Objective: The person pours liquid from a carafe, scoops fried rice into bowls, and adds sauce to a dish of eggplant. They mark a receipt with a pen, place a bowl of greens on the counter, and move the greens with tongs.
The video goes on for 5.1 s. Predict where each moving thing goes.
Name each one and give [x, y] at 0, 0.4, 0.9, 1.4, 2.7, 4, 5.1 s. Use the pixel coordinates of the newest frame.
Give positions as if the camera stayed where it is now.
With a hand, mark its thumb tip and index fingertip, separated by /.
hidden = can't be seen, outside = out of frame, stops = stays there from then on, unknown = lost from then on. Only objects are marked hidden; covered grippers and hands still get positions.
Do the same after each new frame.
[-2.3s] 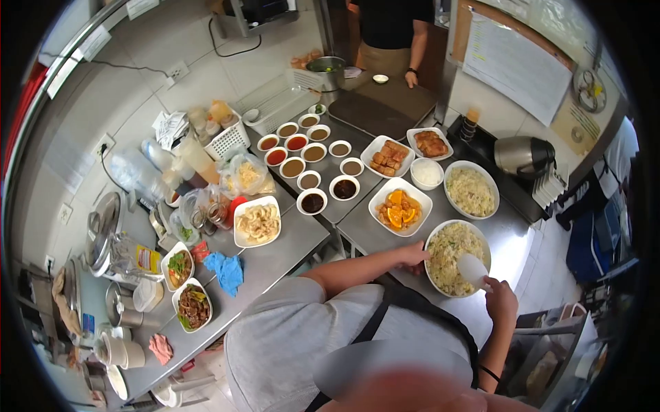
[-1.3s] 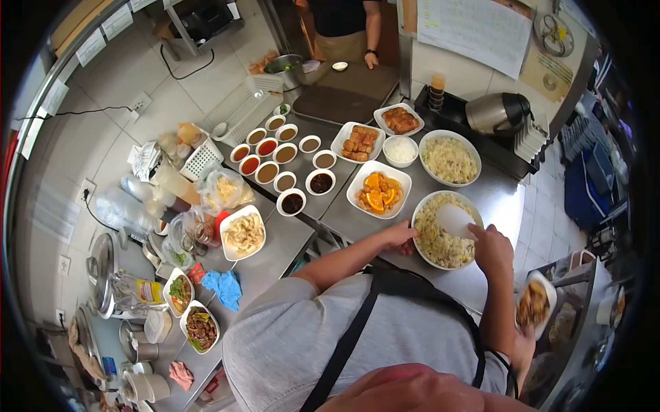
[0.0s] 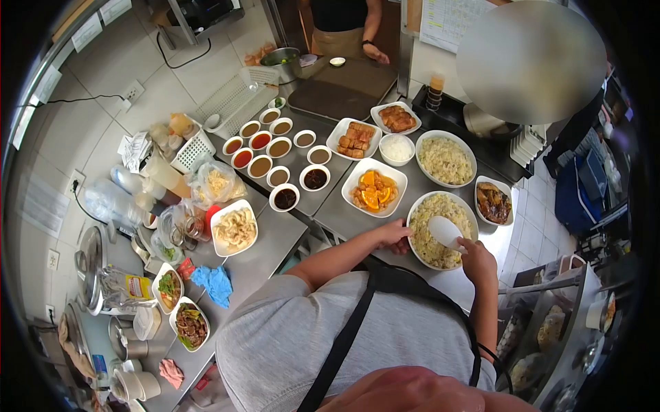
white plastic rice paddle: [447, 234] [455, 239] [473, 224] [469, 215] [453, 212] [478, 222] [468, 220]
left hand: [414, 231]/[411, 230] [414, 232]/[411, 229] [413, 231]/[412, 228] [413, 230]/[411, 228] [411, 229]/[412, 218] [411, 234]/[416, 248] [407, 246]/[412, 253]
right hand: [467, 256]/[462, 242] [476, 260]/[471, 250] [491, 247]/[487, 239] [489, 239]/[481, 230] [471, 225]/[467, 223] [490, 252]/[488, 238] [476, 247]/[477, 232]

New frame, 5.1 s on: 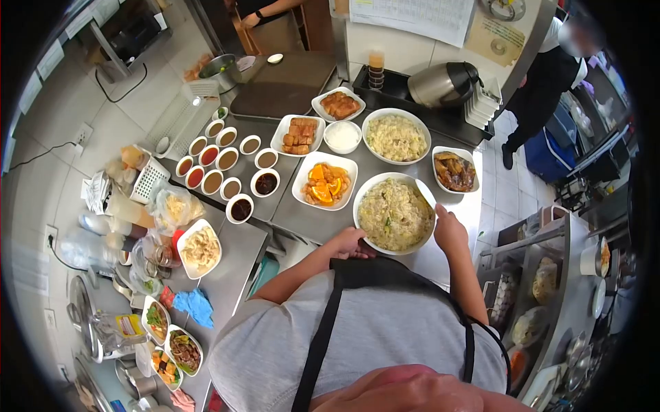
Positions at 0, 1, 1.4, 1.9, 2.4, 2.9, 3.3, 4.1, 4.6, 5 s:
white plastic rice paddle: [428, 196] [447, 185] [367, 183] [118, 350] [133, 382] stops
pink cloth: [183, 400] [183, 400] [183, 400] [183, 400] [183, 400] [176, 398] [169, 399] [187, 284] [183, 291] [185, 293]
blue cloth: [194, 306] [194, 306] [194, 306] [194, 306] [194, 306] [194, 306] [190, 307] [210, 291] stops
left hand: [368, 233]/[376, 239] [366, 234]/[370, 239] [357, 274]/[350, 255] [149, 366]/[145, 364] [132, 392]/[132, 398] [180, 394]/[173, 396] [168, 400]/[163, 397] [200, 285]/[183, 281] [189, 289]/[186, 283] [211, 337]/[198, 333]
right hand: [442, 221]/[440, 206] [449, 217]/[448, 197] [362, 233]/[359, 205] [215, 324]/[199, 305] [202, 321]/[191, 307] [203, 321]/[195, 312] [200, 314]/[190, 311] [266, 296]/[263, 287] [411, 235]/[400, 233] [386, 233]/[382, 230]

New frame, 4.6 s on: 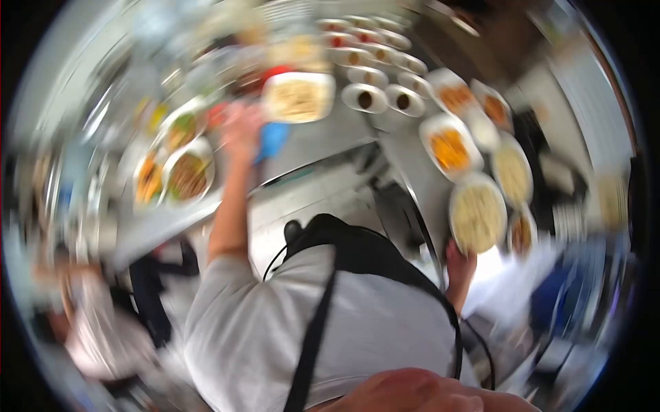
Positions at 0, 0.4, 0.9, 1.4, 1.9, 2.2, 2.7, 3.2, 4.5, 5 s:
large round white bowl of fried rice: [477, 214] [466, 220] [208, 197] [122, 247] [122, 227] [132, 222] [136, 218] [95, 285] stops
left hand: [255, 122]/[255, 115] [244, 183]/[230, 169] [145, 233]/[138, 228] [163, 285]/[167, 293] [122, 262]/[127, 258] [125, 255]/[126, 251] [125, 253]/[123, 253] [110, 209]/[112, 205] [102, 381]/[98, 371] [192, 365]/[196, 347]
right hand: [470, 245]/[463, 236] [458, 226]/[453, 221] [259, 222]/[255, 195] [135, 244]/[136, 235] [130, 229]/[135, 219] [146, 232]/[151, 229] [157, 242]/[160, 244] [166, 240]/[169, 241] [227, 232]/[226, 233] [303, 229]/[297, 229]

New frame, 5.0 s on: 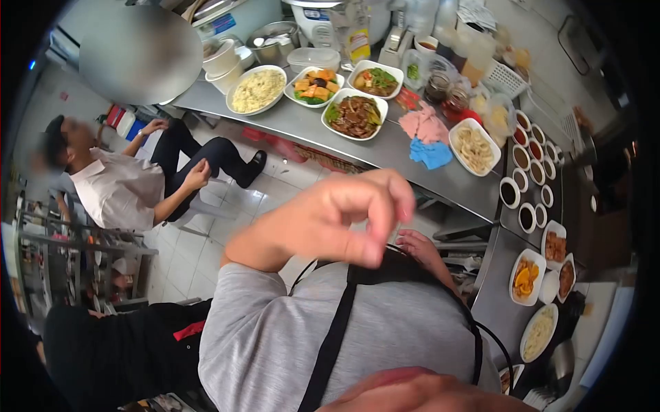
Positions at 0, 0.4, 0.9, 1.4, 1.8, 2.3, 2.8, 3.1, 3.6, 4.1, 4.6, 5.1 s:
left hand: [379, 268]/[379, 253] [342, 241]/[343, 244] [304, 147]/[304, 136] [255, 166]/[244, 171] [314, 214]/[317, 226] [317, 223]/[322, 236] [324, 228]/[327, 246] [329, 221]/[331, 240] [324, 217]/[324, 233] [327, 200]/[325, 214] [262, 140]/[267, 145] [314, 115]/[324, 122]
right hand: [406, 238]/[399, 234] [414, 240]/[409, 237] [373, 188]/[368, 186] [379, 186]/[376, 186] [380, 195]/[378, 195] [392, 205]/[391, 206] [404, 215]/[403, 217] [407, 218]/[408, 220] [414, 229]/[415, 232] [417, 248]/[419, 251] [424, 228]/[426, 229] [412, 213]/[413, 214]

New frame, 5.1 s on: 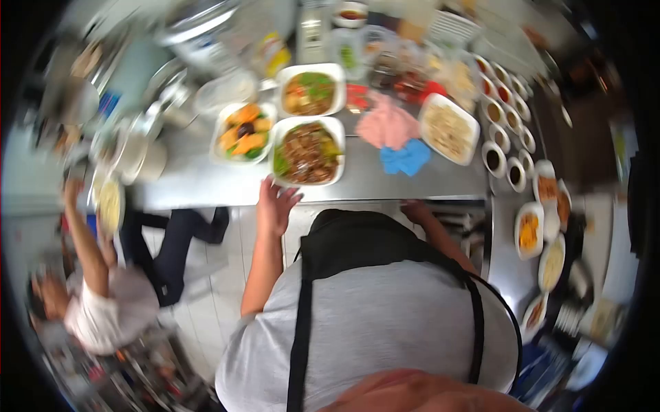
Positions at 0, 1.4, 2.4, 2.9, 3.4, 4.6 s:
square white dish of eggplant: [534, 314] [534, 314] [534, 313] [562, 310] [465, 185] [346, 120]
left hand: [262, 180]/[274, 174] [489, 167]/[478, 143] [518, 199]/[516, 189] [487, 197]/[486, 188] [365, 189]/[369, 180] [309, 137]/[313, 125]
right hand: [400, 209]/[401, 208] [538, 334]/[536, 340] [525, 330]/[522, 327] [550, 316]/[553, 316] [491, 211]/[487, 199] [437, 52]/[432, 52]

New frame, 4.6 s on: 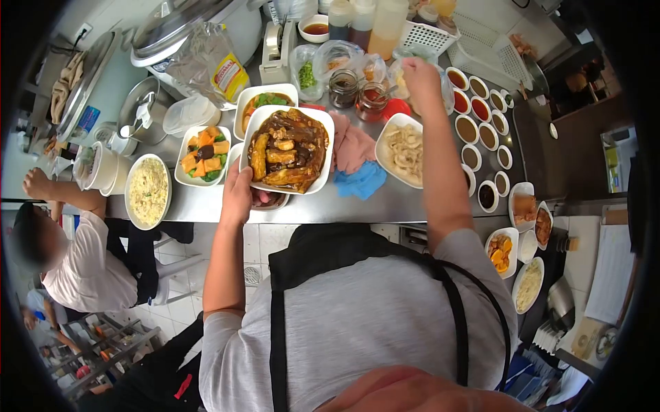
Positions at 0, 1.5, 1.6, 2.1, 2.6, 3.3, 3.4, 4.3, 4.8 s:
pink cloth: [352, 144] [352, 144] [352, 144] [352, 144] [352, 144] [352, 144] [352, 144] [352, 144] [352, 162]
blue cloth: [360, 180] [360, 180] [360, 180] [360, 180] [360, 180] [360, 180] [360, 180] [360, 180] [377, 183]
square white dish of eggplant: [288, 149] [336, 112] [337, 112] [322, 110] [313, 110] [326, 116] [325, 115] [272, 120] [297, 135]
left hand: [248, 168]/[256, 154] [299, 126]/[308, 116] [300, 127]/[308, 114] [286, 128]/[293, 117] [280, 130]/[286, 121] [293, 135]/[298, 123] [292, 135]/[297, 123] [242, 152]/[248, 142] [263, 161]/[270, 153]
right hand: [398, 69]/[394, 69] [331, 75]/[326, 72] [328, 71]/[319, 65] [388, 58]/[397, 63] [410, 85]/[408, 96] [393, 70]/[398, 78] [399, 74]/[407, 80] [381, 86]/[395, 95] [330, 181]/[328, 168]

